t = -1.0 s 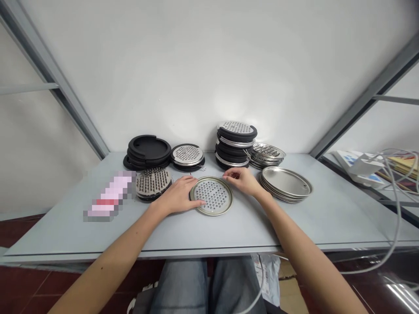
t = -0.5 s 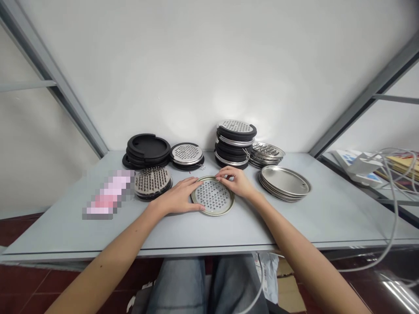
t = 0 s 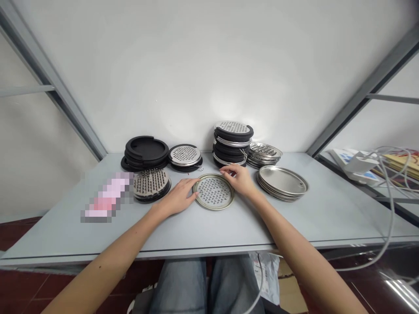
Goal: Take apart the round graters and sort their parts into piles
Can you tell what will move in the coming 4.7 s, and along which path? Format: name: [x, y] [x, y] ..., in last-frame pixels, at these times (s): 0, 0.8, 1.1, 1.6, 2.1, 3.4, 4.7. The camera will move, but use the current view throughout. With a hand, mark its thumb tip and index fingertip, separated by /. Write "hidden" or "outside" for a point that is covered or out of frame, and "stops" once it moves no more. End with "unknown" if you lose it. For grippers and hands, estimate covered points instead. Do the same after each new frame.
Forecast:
left hand: [199, 192]/[202, 180] [210, 212]/[207, 181] unknown
right hand: [223, 172]/[220, 172] [216, 179]/[215, 181] [216, 180]/[215, 182] [215, 182]/[215, 183] [216, 181]/[218, 183] [216, 180]/[215, 181] [217, 177]/[218, 180]

